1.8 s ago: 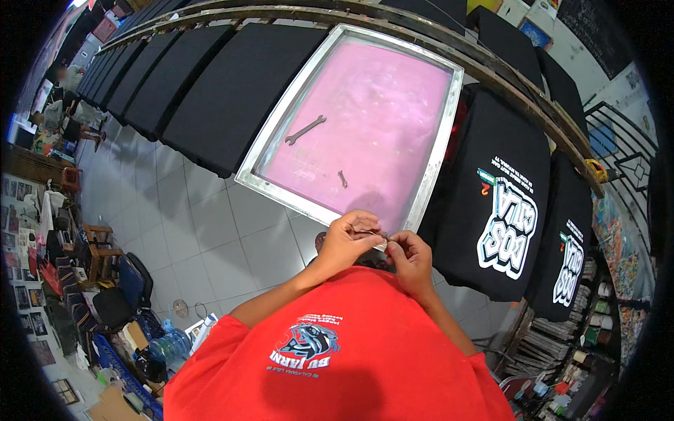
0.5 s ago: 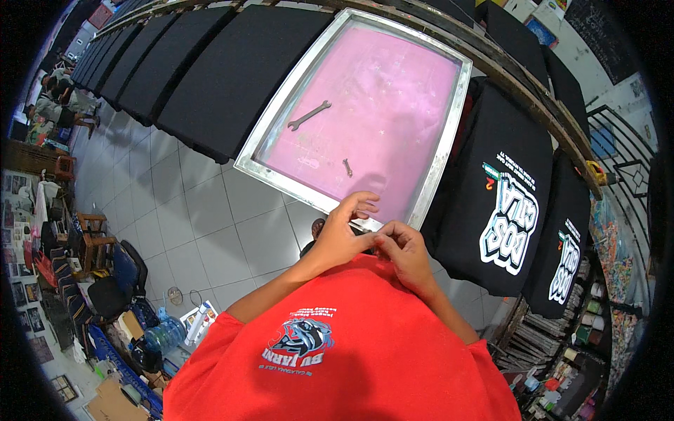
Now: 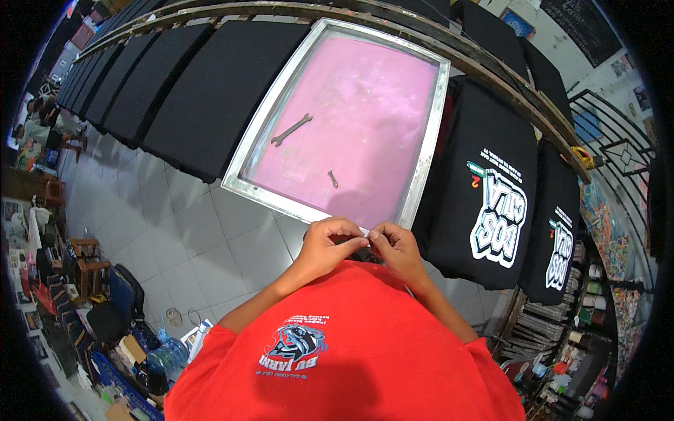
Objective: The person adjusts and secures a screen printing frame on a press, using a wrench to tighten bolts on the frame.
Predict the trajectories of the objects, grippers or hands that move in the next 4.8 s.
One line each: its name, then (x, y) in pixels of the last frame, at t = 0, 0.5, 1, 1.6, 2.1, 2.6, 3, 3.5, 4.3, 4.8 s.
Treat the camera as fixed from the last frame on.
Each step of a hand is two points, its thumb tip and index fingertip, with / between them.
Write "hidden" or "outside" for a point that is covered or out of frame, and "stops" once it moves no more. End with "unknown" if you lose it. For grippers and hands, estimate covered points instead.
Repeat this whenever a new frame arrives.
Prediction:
small dark bolt with nut: (368, 239) (375, 236) (417, 230) (426, 230) (421, 228) (430, 207) (455, 74) (439, 67) (456, 70) (454, 158)
left hand: (362, 240)/(360, 237) (369, 240)/(367, 236) (412, 238)/(410, 235) (425, 232)/(424, 230) (425, 230)/(422, 226) (432, 213)/(428, 205) (344, 243)/(342, 243) (302, 342)/(298, 346) (303, 277)/(302, 283) (451, 167)/(446, 162)
right hand: (372, 235)/(369, 241) (381, 235)/(381, 235) (423, 226)/(419, 226) (427, 224)/(428, 229) (425, 221)/(426, 229) (436, 193)/(429, 195) (458, 71)/(454, 72) (439, 61)/(439, 64) (459, 67)/(457, 68) (465, 153)/(458, 150)

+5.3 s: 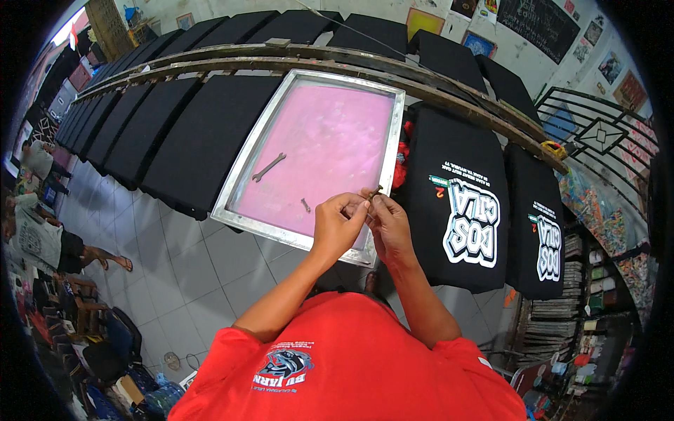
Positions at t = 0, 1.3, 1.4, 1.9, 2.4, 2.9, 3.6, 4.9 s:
open-ended steel wrench: (270, 166) (270, 166) (270, 166) (272, 164) (271, 166) (205, 162) (192, 163) (192, 163)
small dark bolt with nut: (374, 194) (347, 205) (345, 203) (354, 216) (353, 233) hidden hidden hidden
small dark bolt with nut: (305, 205) (305, 205) (305, 205) (305, 205) (305, 205) (305, 205) (283, 203) (259, 195)
left hand: (365, 205)/(365, 207) (341, 212)/(338, 212) (338, 209)/(335, 207) (276, 173)/(270, 164) (269, 170)/(270, 166) (202, 167)/(202, 164) (254, 191)/(257, 184) (253, 196)/(254, 194)
right hand: (377, 197)/(366, 192) (350, 202)/(351, 204) (346, 197)/(346, 199) (364, 208)/(358, 209) (364, 225)/(360, 225) (327, 211)/(329, 213) (287, 211)/(293, 209) (269, 190)/(268, 203)

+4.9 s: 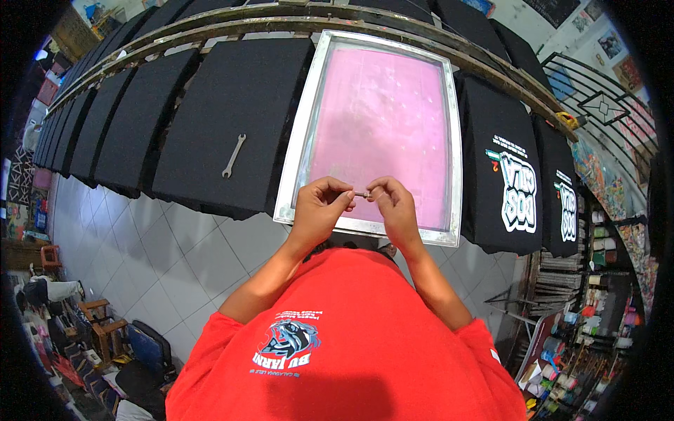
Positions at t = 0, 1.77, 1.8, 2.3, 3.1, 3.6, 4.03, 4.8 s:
small dark bolt with nut: (361, 194) (358, 196) (358, 196) (360, 195) (355, 206) (361, 204) (382, 215) (347, 202)
left hand: (353, 194)/(352, 192) (346, 195)/(347, 189) (345, 195)/(347, 189) (349, 190)/(348, 187) (353, 194)/(346, 198) (359, 196)/(358, 196) (379, 218)/(382, 203) (339, 200)/(339, 199)
right hand: (374, 186)/(370, 201) (365, 196)/(365, 202) (365, 197)/(365, 202) (368, 196)/(367, 202) (362, 209)/(360, 217) (369, 208)/(368, 215) (390, 215)/(388, 228) (356, 201)/(361, 214)

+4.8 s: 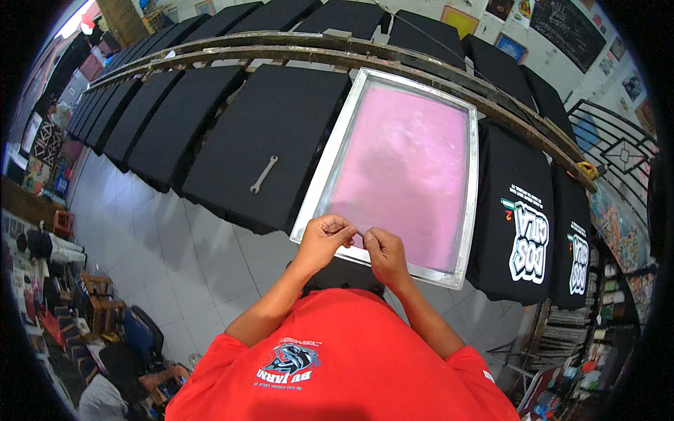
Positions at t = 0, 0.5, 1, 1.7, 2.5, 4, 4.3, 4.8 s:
small dark bolt with nut: (360, 234) (300, 213) (301, 191) (300, 190) (297, 179) (298, 186) (307, 192) (316, 178)
left hand: (353, 230)/(354, 229) (296, 203)/(299, 200) (297, 185)/(299, 185) (294, 185)/(300, 183) (295, 174)/(297, 174) (292, 180)/(301, 179) (304, 186)/(310, 188) (314, 170)/(317, 177)
right hand: (368, 233)/(372, 246) (305, 214)/(301, 228) (307, 189)/(299, 205) (309, 189)/(303, 205) (297, 180)/(301, 184) (305, 184)/(293, 195) (314, 188)/(301, 200) (323, 176)/(307, 184)

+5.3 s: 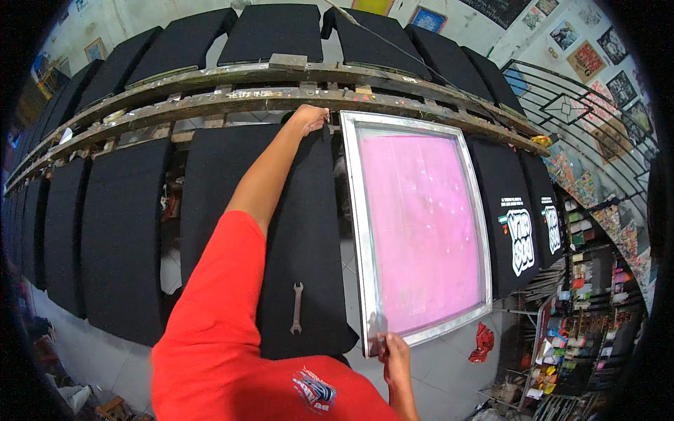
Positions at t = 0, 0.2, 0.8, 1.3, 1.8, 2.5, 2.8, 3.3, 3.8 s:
small dark bolt with nut: (327, 115) (336, 114) (342, 113) (342, 112) (371, 158) (375, 179) (377, 192) (383, 224) (390, 262)
left hand: (327, 110)/(327, 114) (337, 110)/(335, 113) (341, 108)/(336, 115) (342, 109)/(340, 113) (371, 149)/(372, 155) (378, 175)/(380, 178) (379, 187)/(382, 189) (382, 217)/(385, 218) (393, 255)/(392, 254)
right hand: (389, 334)/(378, 337) (388, 343)/(376, 347) (380, 330)/(375, 341) (385, 305)/(376, 309) (380, 156)/(368, 160) (381, 180)/(375, 187) (383, 192)/(379, 199) (390, 223)/(385, 229) (395, 262)/(388, 268)

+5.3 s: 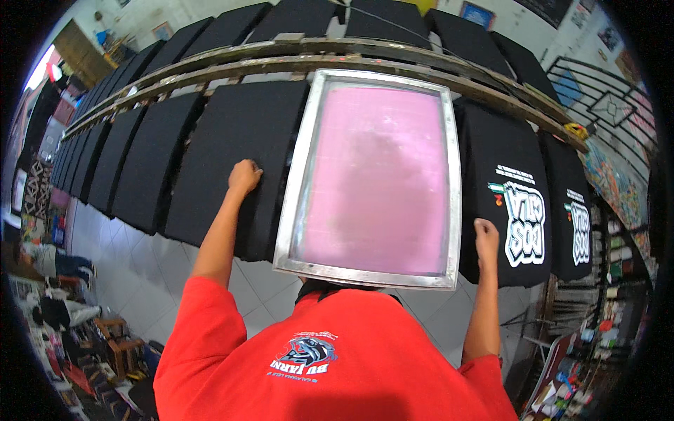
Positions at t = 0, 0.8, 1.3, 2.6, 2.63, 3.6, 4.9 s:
aluminium screen printing frame with pink mesh: (375, 177) (391, 142) (409, 83) (429, 104) (429, 104) (427, 93) (415, 89)
left hand: (260, 173)/(254, 170) (291, 157)/(277, 154) (258, 122)/(252, 120) (268, 159)/(258, 155) (268, 159)/(258, 155) (271, 151)/(266, 148) (266, 149)/(260, 148)
right hand: (478, 222)/(477, 221) (476, 196)/(476, 199) (501, 187)/(504, 176) unknown

